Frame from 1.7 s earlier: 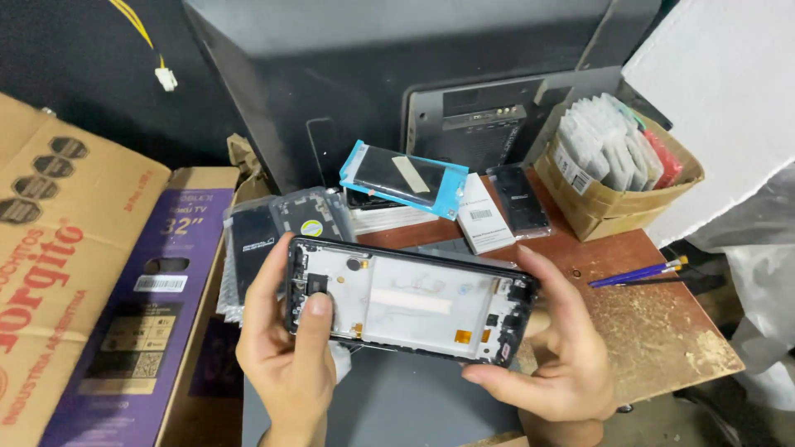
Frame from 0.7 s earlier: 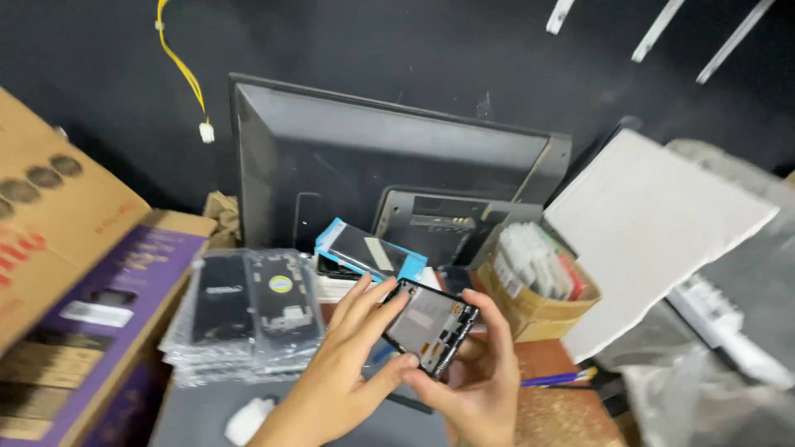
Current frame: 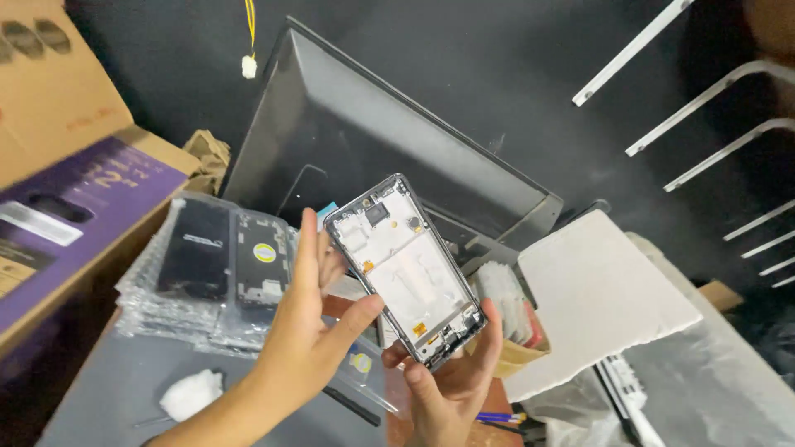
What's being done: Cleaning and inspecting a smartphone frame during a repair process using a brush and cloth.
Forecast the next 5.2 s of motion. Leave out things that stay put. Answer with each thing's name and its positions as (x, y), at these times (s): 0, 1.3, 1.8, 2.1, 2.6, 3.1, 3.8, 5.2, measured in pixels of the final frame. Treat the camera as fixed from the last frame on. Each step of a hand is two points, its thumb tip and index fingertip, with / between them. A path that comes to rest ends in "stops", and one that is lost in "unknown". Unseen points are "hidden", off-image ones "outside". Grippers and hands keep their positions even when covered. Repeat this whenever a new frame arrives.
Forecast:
smartphone frame with screen: (405, 273) (381, 280) (428, 290) (461, 310) (465, 327) (431, 368) (423, 375) (410, 377)
left hand: (374, 303)/(303, 212) (370, 319)/(381, 305) (409, 339)/(424, 296) (416, 348)/(440, 312) (420, 354)/(449, 324) (412, 348)/(425, 333) (398, 341)/(407, 342) (393, 326)/(402, 334)
right hand: (415, 366)/(488, 305) (369, 385)/(431, 306) (383, 361)/(426, 294) (434, 373)/(454, 338) (451, 363)/(455, 357) (433, 374)/(446, 375) (478, 372)/(466, 348) (460, 373)/(459, 351)

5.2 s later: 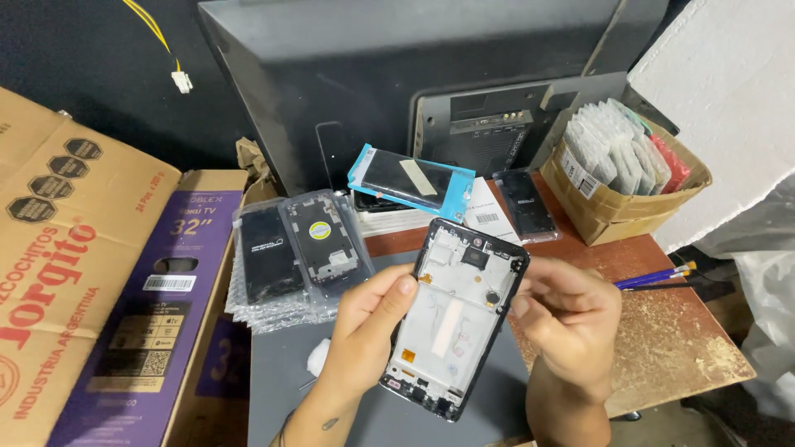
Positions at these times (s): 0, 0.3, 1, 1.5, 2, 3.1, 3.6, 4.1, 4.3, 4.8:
smartphone frame with screen: (455, 320) (452, 305) (423, 280) (308, 252) (312, 244) (419, 275) (445, 271) (453, 257) (441, 256) (405, 265)
left hand: (410, 281)/(436, 276) (407, 274)/(434, 265) (372, 277)/(388, 249) (246, 274)/(272, 240) (257, 249)/(274, 219) (365, 335)/(369, 292) (401, 336)/(405, 295) (417, 314)/(419, 278) (401, 309)/(404, 276) (358, 287)/(362, 256)
right hand: (515, 296)/(509, 270) (506, 290)/(495, 259) (463, 303)/(457, 253) (415, 303)/(431, 307) (436, 263)/(437, 265) (471, 284)/(472, 286) (468, 271)/(470, 278) (473, 261)/(472, 274) (460, 258)/(453, 275) (457, 263)/(452, 281)

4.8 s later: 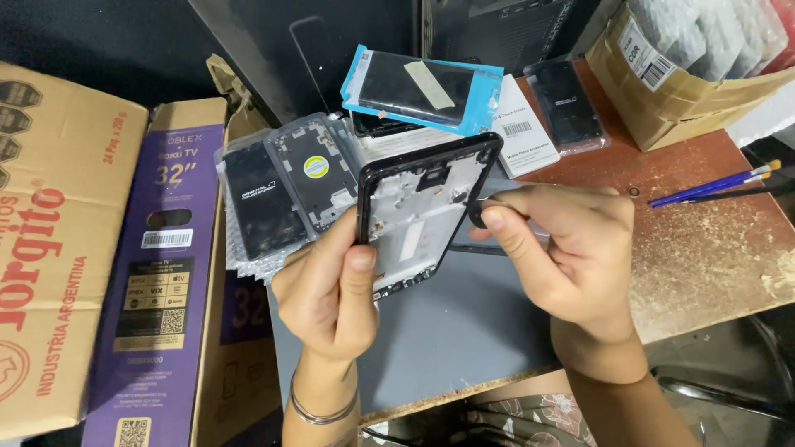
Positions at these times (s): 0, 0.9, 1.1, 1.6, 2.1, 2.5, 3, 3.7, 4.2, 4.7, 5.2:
smartphone frame with screen: (420, 214) (455, 193) (428, 202) (381, 283) (374, 342) (380, 347) (404, 302) (426, 265) (417, 250) (352, 213) (407, 241)
small metal pry pick: (478, 214) (484, 193) (476, 200) (456, 262) (460, 342) (470, 350) hidden hidden hidden (470, 230) (477, 248)
left hand: (359, 251)/(362, 205) (391, 251)/(404, 210) (368, 240)/(377, 201) (318, 289)/(354, 281) (314, 345)/(349, 369) (357, 390)/(380, 386) (405, 286)/(415, 269) (436, 273)/(411, 267) (427, 261)/(412, 241) (360, 210)/(352, 194) (387, 242)/(397, 200)
right hand: (491, 208)/(484, 228) (496, 182)/(486, 204) (488, 193)/(480, 216) (447, 291)/(472, 248) (438, 347)/(463, 320) (461, 349)/(479, 340) (437, 328)/(462, 265) (471, 304)/(494, 247) (470, 250)/(485, 240) (476, 233)/(479, 217) (489, 248)/(494, 240)

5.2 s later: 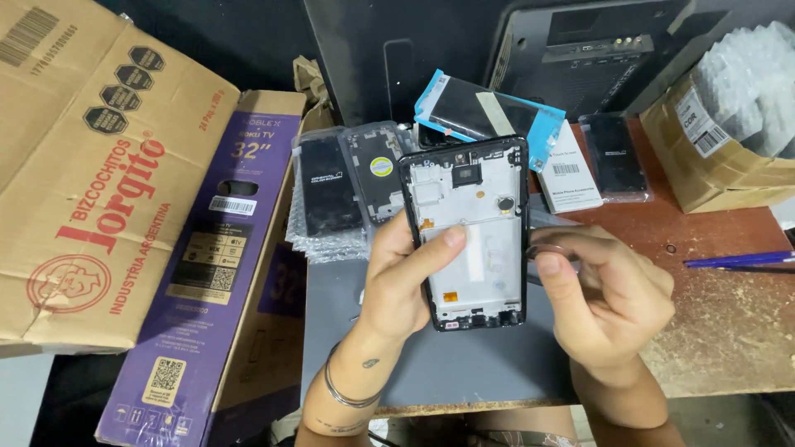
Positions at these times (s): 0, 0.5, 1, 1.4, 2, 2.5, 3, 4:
smartphone frame with screen: (472, 236) (468, 261) (418, 233) (421, 245) (403, 241) (398, 235) (376, 241) (372, 242)
small metal pry pick: (534, 252) (533, 257) (533, 263) (538, 263) (501, 275) (490, 288) (484, 292) (471, 303)
left hand: (457, 233)/(469, 201) (474, 270)/(504, 189) (409, 254)/(461, 174) (411, 288)/(477, 194) (392, 269)/(454, 193) (315, 238)/(445, 142) (327, 235)/(421, 171) (317, 246)/(423, 163)
right hand: (547, 252)/(550, 249) (534, 280)/(534, 256) (541, 260)/(540, 252) (546, 261)/(544, 254) (506, 272)/(505, 266) (492, 283)/(494, 273) (485, 287)/(487, 278) (471, 312)/(475, 289)

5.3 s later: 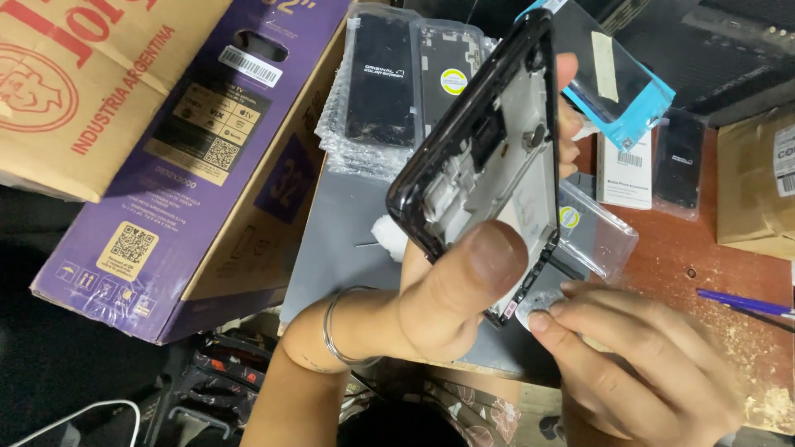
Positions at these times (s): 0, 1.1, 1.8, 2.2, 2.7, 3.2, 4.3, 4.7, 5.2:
smartphone frame with screen: (491, 168) (476, 174) (455, 158) (469, 200) (617, 274) (756, 352) (668, 368) (598, 219) (461, 266)
black cleaning brush: (562, 266) (562, 266) (562, 266) (562, 266) (562, 266) (562, 266) (562, 266) (562, 266) (515, 228)
small metal pry pick: (537, 309) (572, 317) (522, 309) (584, 291) (658, 301) (712, 299) (633, 227) (611, 207) (526, 202)
left hand: (500, 233)/(541, 86) (403, 105)/(541, 49) (304, 159)/(537, 27) (321, 269)/(561, 77) (518, 293)/(689, 194) (745, 385)/(757, 327) (659, 378)/(771, 325) (615, 250)/(649, 178) (440, 201)/(500, 239)
right hand: (550, 323)/(534, 317) (561, 332)/(573, 303) (524, 312)/(543, 301) (579, 292)/(616, 276) (641, 304)/(696, 293) (694, 304)/(746, 295) outside (612, 210)/(617, 211) (517, 236)/(526, 234)

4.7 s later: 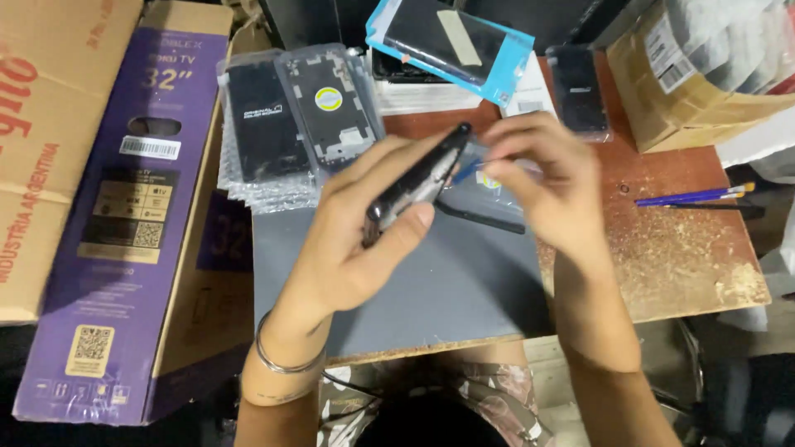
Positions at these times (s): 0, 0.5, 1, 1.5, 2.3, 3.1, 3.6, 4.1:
smartphone frame with screen: (417, 184) (396, 256) (403, 247) (405, 247) (406, 243) (395, 250) (399, 247) (361, 227)
black cleaning brush: (470, 216) (440, 200) (436, 195) (441, 193) (441, 195) (445, 183) (436, 216) (442, 212)
small metal pry pick: (479, 161) (428, 180) (396, 192) stops
left hand: (431, 206)/(451, 134) (356, 205)/(426, 219) (368, 233)/(427, 212) (370, 239)/(424, 213) (375, 228)/(426, 208) (359, 229)/(412, 224) (365, 222)/(419, 225) (312, 210)/(389, 204)
right hand: (482, 163)/(488, 162) (452, 209)/(460, 205) (466, 223)/(453, 221) (469, 219)/(453, 212) (465, 219)/(440, 203) (474, 199)/(464, 201) (455, 247)/(429, 250) (457, 225)/(444, 244)

